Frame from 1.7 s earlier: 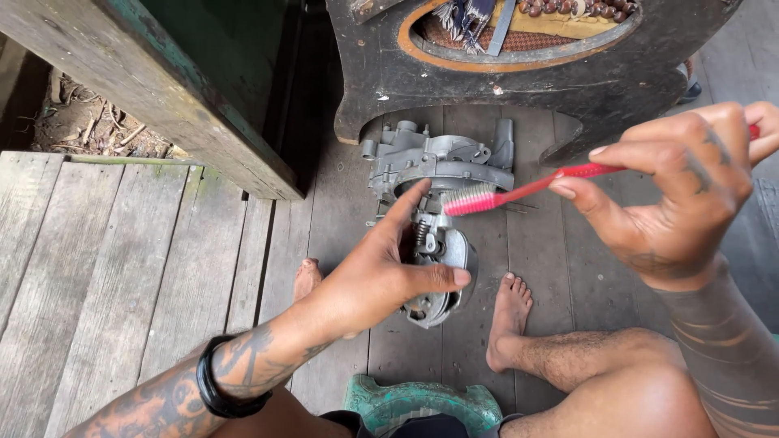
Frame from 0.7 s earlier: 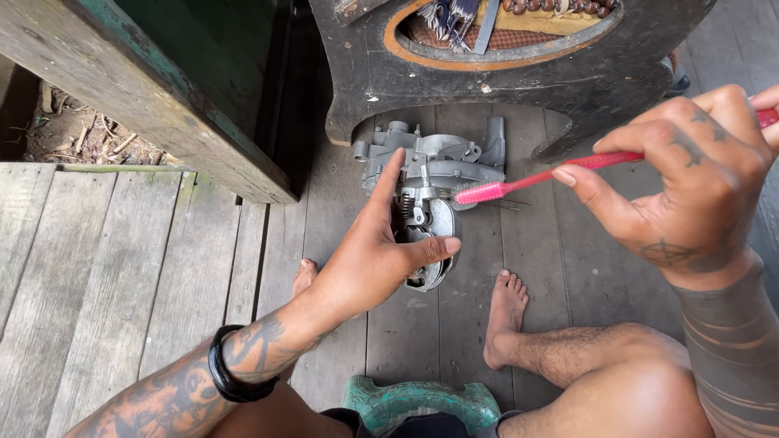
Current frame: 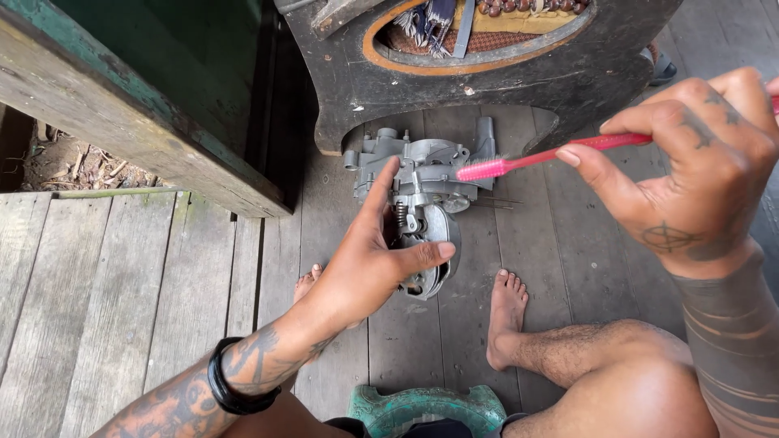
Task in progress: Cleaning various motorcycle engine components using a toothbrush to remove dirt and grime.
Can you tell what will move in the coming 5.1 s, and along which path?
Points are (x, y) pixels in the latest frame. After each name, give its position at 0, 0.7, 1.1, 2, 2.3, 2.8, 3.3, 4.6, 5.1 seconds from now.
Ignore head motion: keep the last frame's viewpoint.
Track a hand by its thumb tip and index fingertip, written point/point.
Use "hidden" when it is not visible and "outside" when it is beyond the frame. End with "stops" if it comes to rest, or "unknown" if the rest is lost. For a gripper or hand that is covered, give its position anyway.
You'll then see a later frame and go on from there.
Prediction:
red and pink toothbrush: (590, 146) (548, 176) (536, 186) (551, 193) (557, 188) (578, 171) (555, 189) (628, 133) (625, 137)
small metal gear selector housing with spring: (426, 243) (425, 252) (427, 254) (442, 267) (443, 271) (436, 255) (436, 258) (450, 275) (456, 289)
left hand: (443, 254)/(399, 162) (445, 262)/(406, 173) (446, 265)/(407, 171) (461, 276)/(436, 181) (467, 284)/(445, 183) (447, 262)/(425, 168) (450, 268)/(422, 172) (445, 269)/(438, 178) (454, 281)/(452, 184)
right hand: (562, 140)/(615, 137) (505, 175)/(554, 166) (496, 185)/(543, 178) (530, 200)/(569, 192) (532, 195)/(570, 186) (567, 163)/(628, 149) (516, 179)/(566, 182) (634, 123)/(673, 119) (629, 129)/(669, 122)

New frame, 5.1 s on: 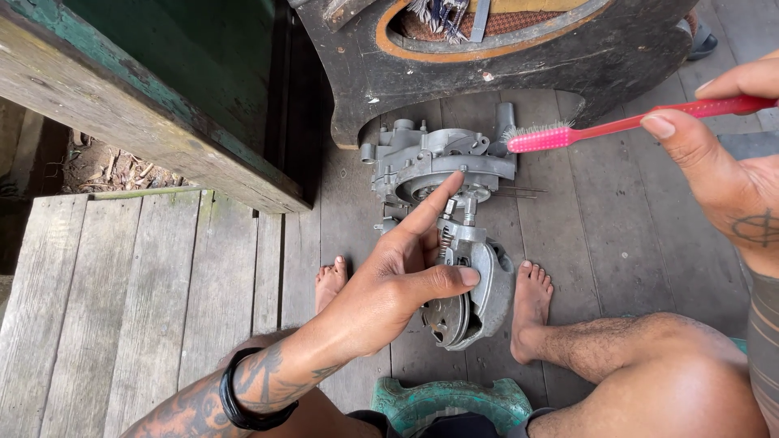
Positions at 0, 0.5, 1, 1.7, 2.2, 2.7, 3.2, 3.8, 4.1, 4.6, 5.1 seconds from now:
red and pink toothbrush: (651, 119) (645, 122) (642, 139) (627, 180) (601, 201) (601, 201) (626, 170) (595, 208) (600, 190) (601, 203) (587, 209)
small metal gear selector housing with spring: (471, 285) (473, 289) (474, 288) (467, 278) (471, 268) (472, 272) (470, 262) (467, 262) (465, 263) (462, 259) (454, 251)
left hand: (469, 277)/(464, 177) (469, 283)/(469, 181) (468, 293)/(470, 180) (467, 289)/(464, 168) (473, 296)/(474, 186) (478, 300)/(487, 210) (471, 286)/(474, 206) (472, 287)/(476, 214) (470, 288)/(473, 220) (465, 286)/(476, 216) (460, 278)/(472, 210)
right hand: (656, 111)/(700, 100) (647, 117)/(700, 97) (643, 134)/(692, 108) (618, 187)/(671, 155) (590, 209)/(639, 177) (589, 210)/(638, 178) (615, 179)/(666, 150) (581, 214)/(635, 178) (591, 189)/(654, 161) (589, 207)/(648, 173) (571, 212)/(615, 187)

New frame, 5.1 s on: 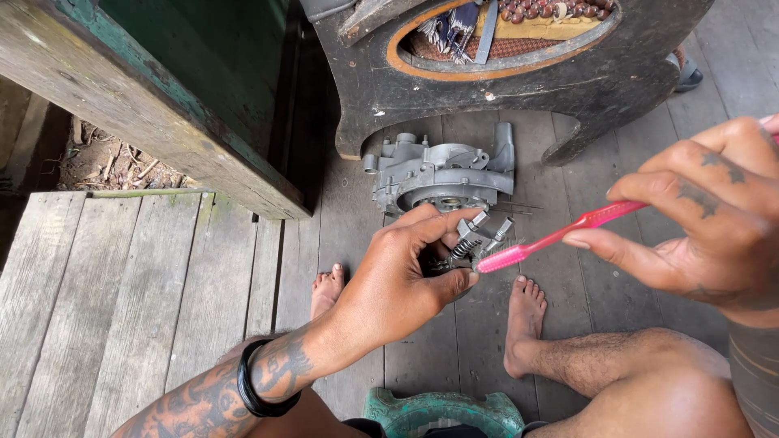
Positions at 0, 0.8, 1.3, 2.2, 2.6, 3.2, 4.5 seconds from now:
red and pink toothbrush: (590, 220) (600, 207) (639, 173) (522, 198) (492, 190) (500, 168) (494, 178)
small metal gear selector housing with spring: (463, 255) (465, 256) (473, 259) (469, 255) (451, 231) (461, 204) (421, 191)
left hand: (467, 282)/(481, 217) (470, 282)/(480, 218) (476, 287)/(481, 215) (474, 271)/(474, 198) (467, 230)/(463, 189) (446, 168)/(468, 163) (399, 140)/(444, 165)
right hand: (574, 223)/(618, 201) (590, 208)/(647, 184) (632, 173)/(681, 156) (512, 240)/(494, 249) (489, 217)/(508, 253) (495, 192)/(470, 176) (513, 188)/(516, 192)

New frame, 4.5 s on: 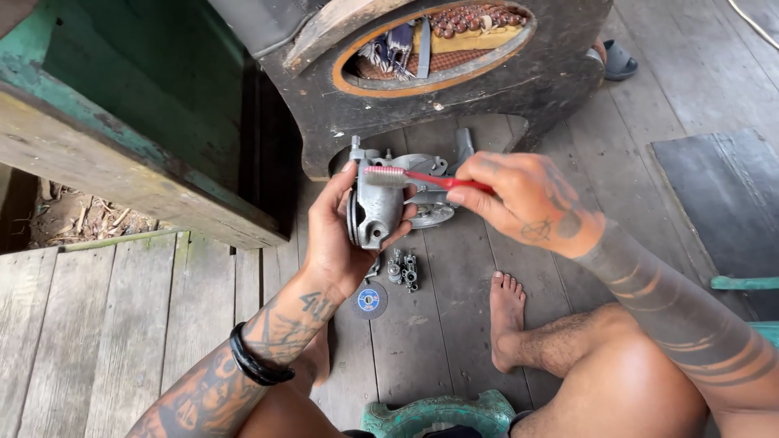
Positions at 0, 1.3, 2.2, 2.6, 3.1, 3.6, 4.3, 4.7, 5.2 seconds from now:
red and pink toothbrush: (438, 181) (441, 184) (459, 162) (471, 167) (445, 211) (466, 172) (462, 182) (452, 210) (461, 175)
small metal gear selector housing with spring: (375, 202) (376, 201) (389, 221) (390, 222) (384, 227) (390, 231) (398, 239) (401, 240) (404, 243)
left hand: (347, 158)/(394, 175) (345, 155)/(381, 174) (366, 175)/(419, 179) (366, 182)/(406, 188) (360, 190)/(415, 183) (366, 192)/(392, 197) (384, 194)/(410, 208) (389, 195)/(423, 209) (390, 199)/(425, 208)
right hand: (455, 189)/(459, 191) (459, 180)/(455, 187) (462, 159)/(468, 172) (472, 159)/(481, 168) (445, 206)/(464, 201) (464, 165)/(487, 171) (459, 174)/(483, 175) (449, 202)/(473, 195) (461, 167)/(483, 169)

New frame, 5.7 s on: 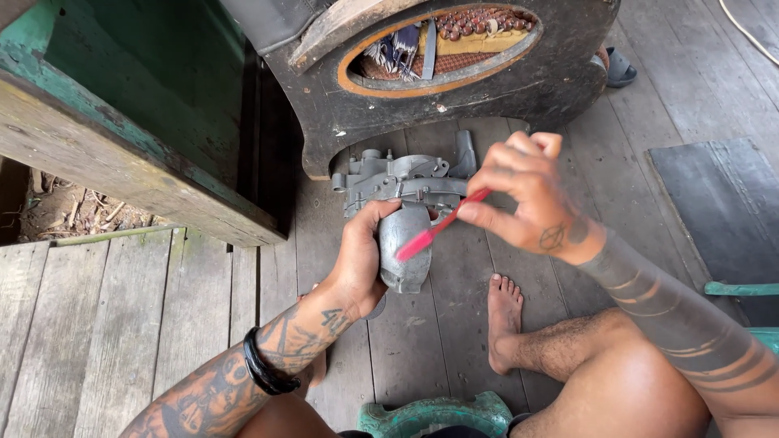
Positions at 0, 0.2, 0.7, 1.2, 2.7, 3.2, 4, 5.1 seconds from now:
red and pink toothbrush: (453, 218) (464, 174) (448, 223) (456, 193) (451, 223) (455, 199) (458, 203) (453, 220)
left hand: (393, 203)/(427, 211) (397, 203)/(424, 212) (396, 204)/(415, 218) (399, 204)/(415, 219) (398, 203)/(415, 219) (395, 204)/(412, 219) (398, 210)/(414, 223) (399, 211)/(418, 224)
right hand: (452, 207)/(474, 201) (467, 166)/(488, 169) (444, 215)/(466, 210) (456, 186)/(481, 182) (447, 217)/(473, 209) (456, 194)/(480, 187) (456, 199)/(481, 189) (449, 213)/(475, 202)

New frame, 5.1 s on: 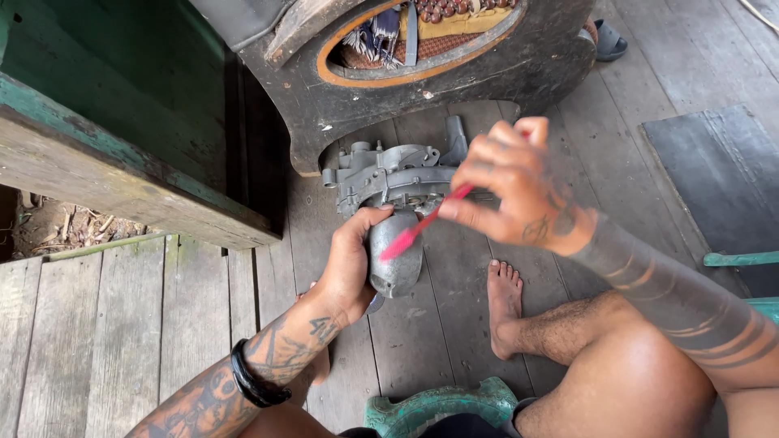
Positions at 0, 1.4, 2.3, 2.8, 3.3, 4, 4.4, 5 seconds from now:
red and pink toothbrush: (438, 213) (452, 181) (434, 233) (432, 225) (446, 190) (452, 187) (451, 200) (458, 188)
small metal gear selector housing with spring: (394, 253) (384, 252) (380, 249) (380, 249) (385, 248) (391, 248) (385, 249) (380, 247)
left hand: (384, 207)/(406, 219) (375, 199)/(405, 219) (371, 201)/(401, 215) (370, 204)/(400, 214) (376, 205)/(400, 218) (380, 203)/(400, 219) (376, 198)/(397, 218) (371, 196)/(401, 217)
right hand: (433, 207)/(459, 194) (447, 178)/(474, 168) (428, 231)/(457, 208) (427, 225)/(455, 204) (445, 187)/(471, 178) (452, 178)/(479, 174) (451, 194)/(475, 184) (459, 181)/(483, 176)

